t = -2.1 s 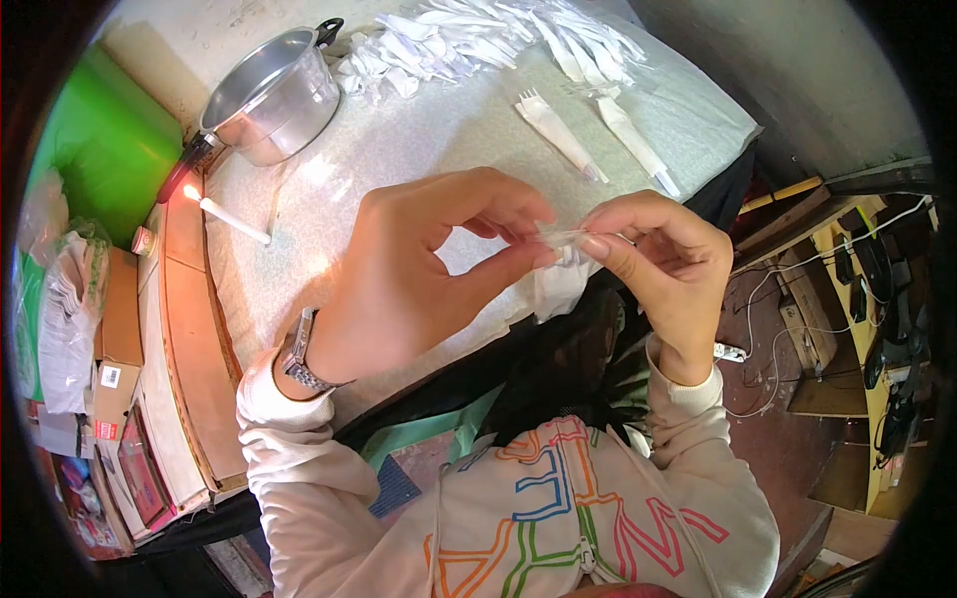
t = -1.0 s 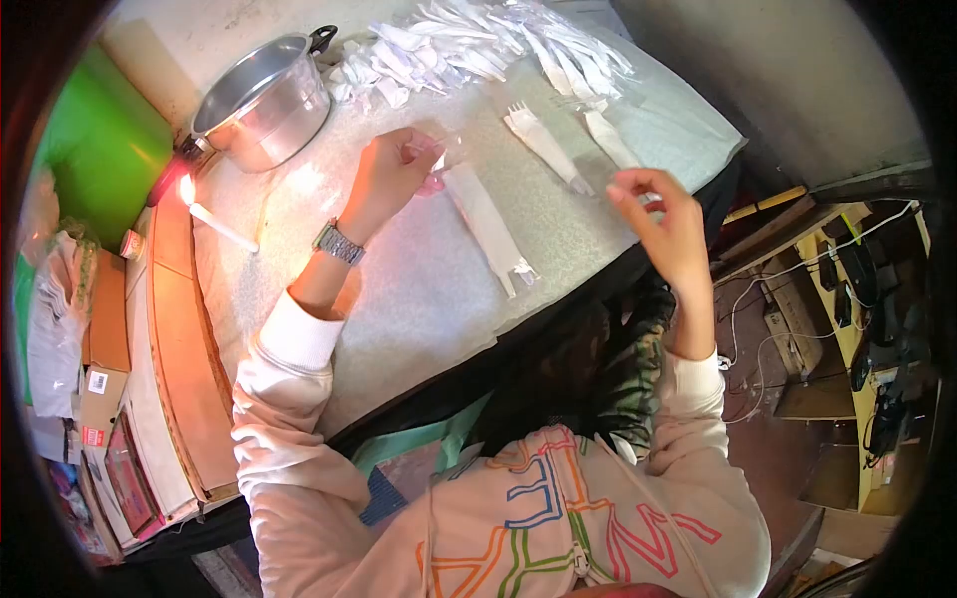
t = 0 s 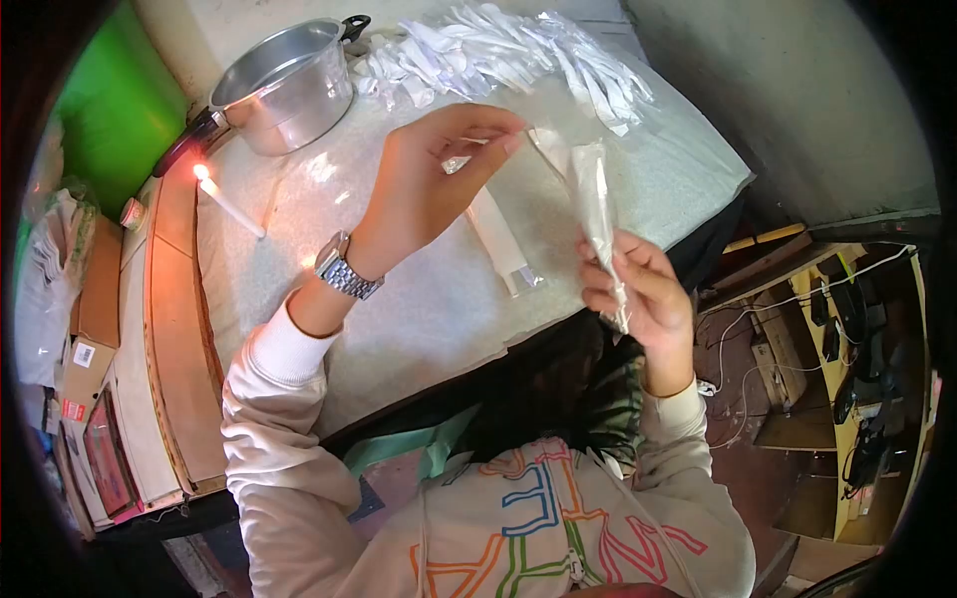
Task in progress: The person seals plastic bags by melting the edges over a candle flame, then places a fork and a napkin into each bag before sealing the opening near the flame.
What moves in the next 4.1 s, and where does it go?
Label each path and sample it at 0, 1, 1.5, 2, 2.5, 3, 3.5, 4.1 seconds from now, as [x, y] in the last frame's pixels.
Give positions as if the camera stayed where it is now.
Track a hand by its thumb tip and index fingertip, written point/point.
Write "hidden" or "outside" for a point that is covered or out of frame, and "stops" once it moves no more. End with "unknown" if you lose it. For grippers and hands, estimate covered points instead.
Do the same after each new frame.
clear bag with fork and napkin: [498, 239] [498, 239] [498, 239] [498, 239] [498, 239] [498, 239] [471, 226] [474, 224]
clear bag with fork and napkin: [597, 214] [536, 258] [518, 279] [417, 250] [460, 241] [450, 233] [439, 230] [439, 230]
left hand: [507, 150]/[516, 124] [502, 168]/[503, 160] [501, 213]/[507, 196] [452, 157]/[468, 134] [451, 123]/[455, 124] [423, 127]/[423, 130] [427, 138]/[421, 130] [435, 158]/[436, 142]
right hand: [620, 256]/[586, 234] [556, 307]/[517, 281] outside [490, 569]/[408, 588] [548, 374]/[529, 315] [469, 159]/[459, 143] [468, 169]/[461, 147] [454, 157]/[459, 155]

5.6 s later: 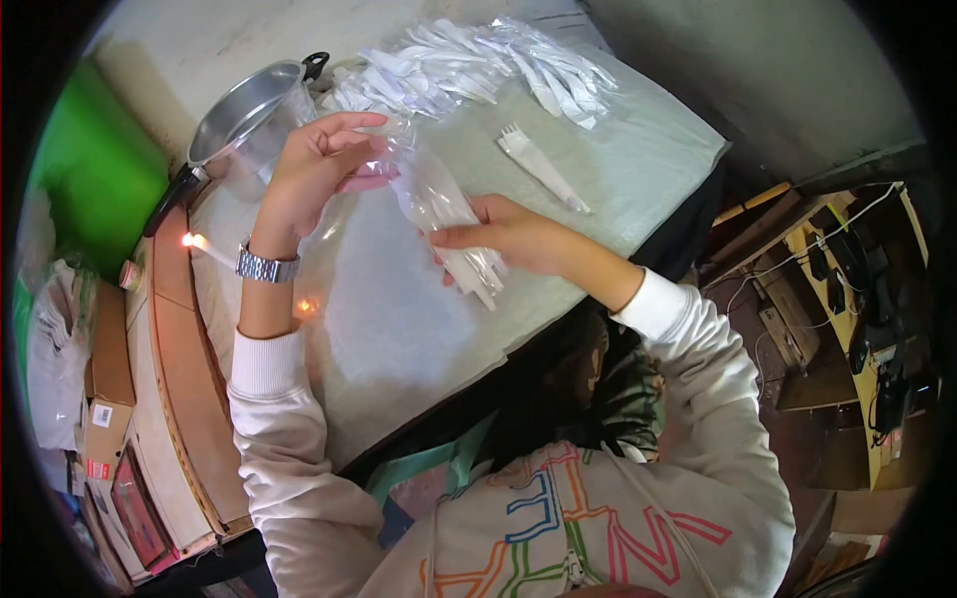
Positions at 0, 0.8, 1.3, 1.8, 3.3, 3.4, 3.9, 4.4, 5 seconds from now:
clear bag with fork and napkin: [456, 218] [510, 206] [601, 128] [688, 110] [681, 125] stops
clear bag with fork and napkin: [440, 224] [491, 221] [581, 148] [679, 118] [675, 131] stops
clear bag with fork and napkin: [541, 167] [541, 167] [541, 167] [541, 167] [405, 173] [367, 189] [321, 279] [337, 231] [350, 236]
left hand: [375, 145]/[389, 122] [420, 173]/[426, 160] [419, 164]/[423, 154] [426, 183]/[431, 171] [372, 153]/[394, 158] [325, 153]/[345, 150] [284, 232]/[292, 215] [365, 278]/[373, 274] [358, 274]/[382, 269]
right hand: [434, 241]/[427, 240] [524, 219]/[524, 247] [623, 159]/[612, 172] [701, 128]/[699, 134] [422, 189]/[418, 175] [383, 217]/[380, 202] [339, 286]/[352, 287] [336, 227]/[341, 234] [345, 165]/[330, 183]

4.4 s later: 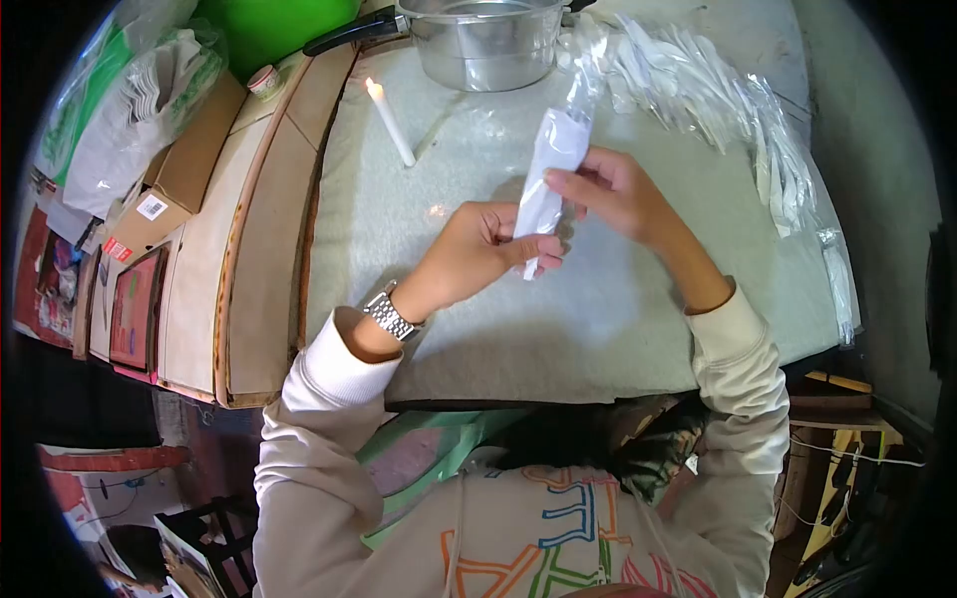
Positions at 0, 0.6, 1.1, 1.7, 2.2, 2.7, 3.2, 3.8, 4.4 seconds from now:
clear bag with fork and napkin: [549, 179] [565, 197] [545, 238] [536, 244] [543, 264] [557, 278] [545, 275] [547, 274] [554, 272]
left hand: [551, 246]/[556, 244] [551, 239]/[570, 246] [561, 237]/[575, 232] [552, 228]/[562, 243] [556, 225]/[560, 201] [556, 241]/[560, 217] [531, 199]/[547, 205] [536, 215]/[532, 196] [544, 228]/[537, 202]
right hand: [555, 177]/[547, 182] [608, 126]/[571, 128] [570, 159]/[549, 159] [574, 161]/[557, 165] [579, 162]/[565, 161] [606, 141]/[587, 128] [564, 205]/[548, 194] [565, 189]/[553, 188] [575, 177]/[564, 176]

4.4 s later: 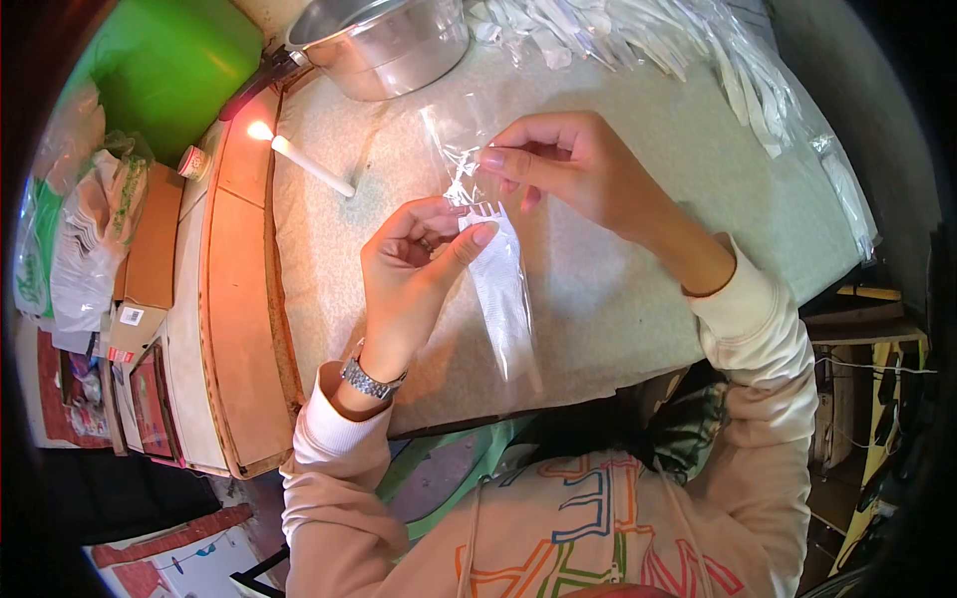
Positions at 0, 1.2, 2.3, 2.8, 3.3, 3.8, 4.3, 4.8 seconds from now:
left hand: [480, 233]/[465, 207] [439, 223]/[435, 200] [434, 206]/[427, 176] [443, 215]/[438, 192] [452, 207]/[457, 191] [444, 202]/[440, 186] [437, 206]/[420, 194] [432, 204]/[425, 177]
right hand: [490, 168]/[485, 169] [486, 188]/[465, 176] [482, 183]/[468, 161] [485, 180]/[478, 165] [481, 179]/[474, 174] [484, 173]/[478, 157] [483, 172]/[476, 154] [482, 181]/[481, 177]

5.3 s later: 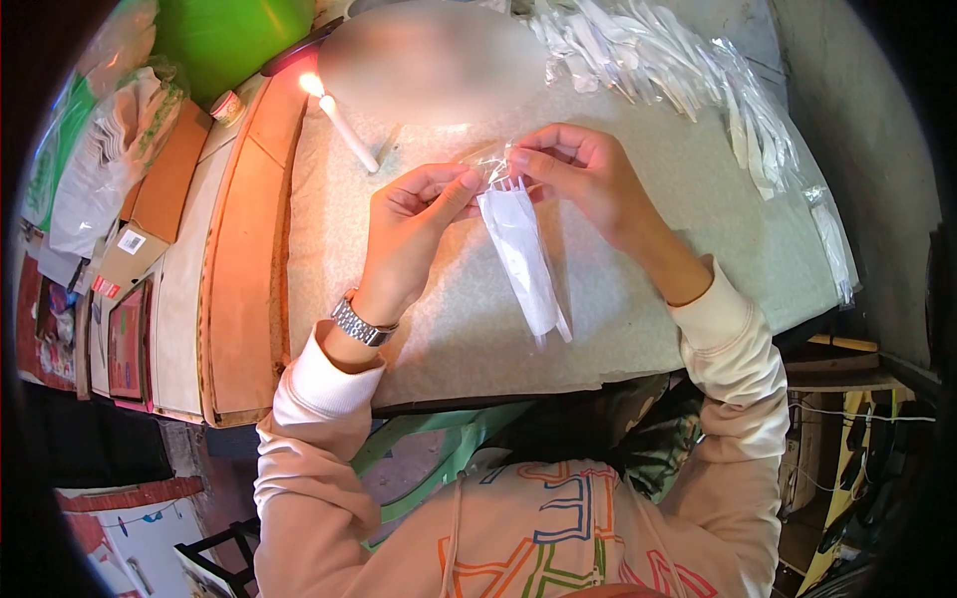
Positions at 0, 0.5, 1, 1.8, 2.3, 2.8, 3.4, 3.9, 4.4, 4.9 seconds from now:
clear bag with fork and napkin: [520, 254] [523, 261] [524, 261] [524, 257] [521, 261] [519, 261] [518, 262] [537, 253] [524, 245] [502, 227]
left hand: [467, 180]/[475, 172] [468, 185]/[479, 176] [470, 185]/[478, 176] [461, 175]/[473, 167] [465, 177]/[474, 171] [461, 177]/[474, 169] [462, 173]/[468, 166] [472, 180]/[482, 171] [459, 172]/[470, 165] [432, 156]/[439, 144]
right hand: [522, 153]/[510, 155] [518, 162]/[507, 168] [529, 147]/[521, 147] [524, 154]/[512, 152] [520, 161]/[510, 158] [523, 156]/[512, 156] [524, 154]/[511, 155] [529, 145]/[519, 144] [526, 153]/[514, 153] [495, 130]/[490, 133]

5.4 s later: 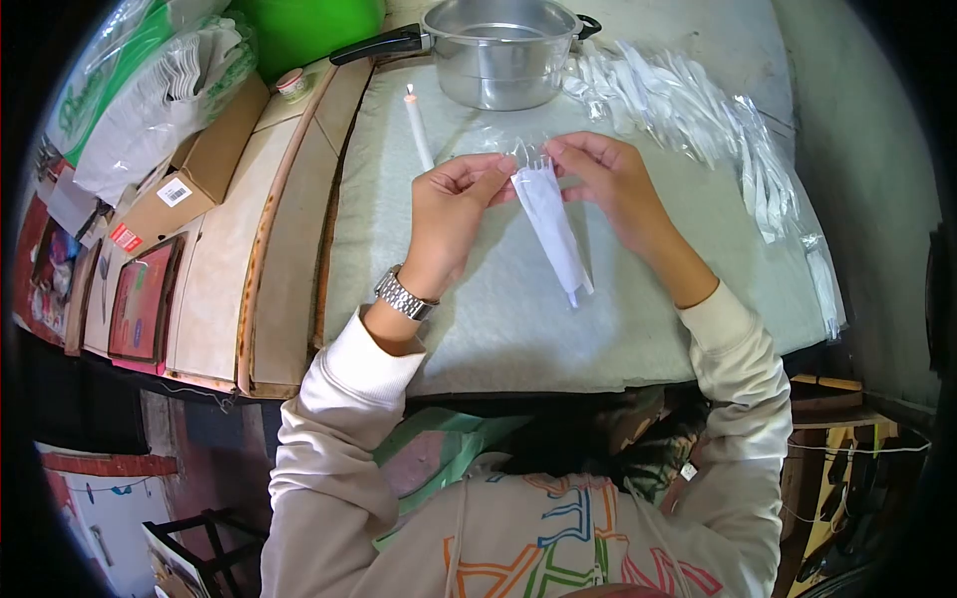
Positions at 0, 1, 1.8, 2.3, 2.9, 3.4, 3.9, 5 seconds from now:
clear bag with fork and napkin: [550, 224] [543, 223] [610, 210] [608, 195] [508, 177] [463, 172] [453, 170] [456, 157]
left hand: [504, 166]/[511, 160] [496, 160]/[501, 155] [579, 121]/[560, 100] [548, 439]/[557, 422] [401, 219]/[396, 215] [389, 153]/[406, 155] [382, 146]/[401, 152] [386, 159]/[401, 159]
right hand: [558, 146]/[545, 147] [536, 158]/[515, 153] [604, 147]/[590, 145] [586, 142]/[575, 141] [481, 133]/[478, 140] [449, 141]/[445, 141] [436, 141]/[432, 140] [438, 128]/[434, 130]

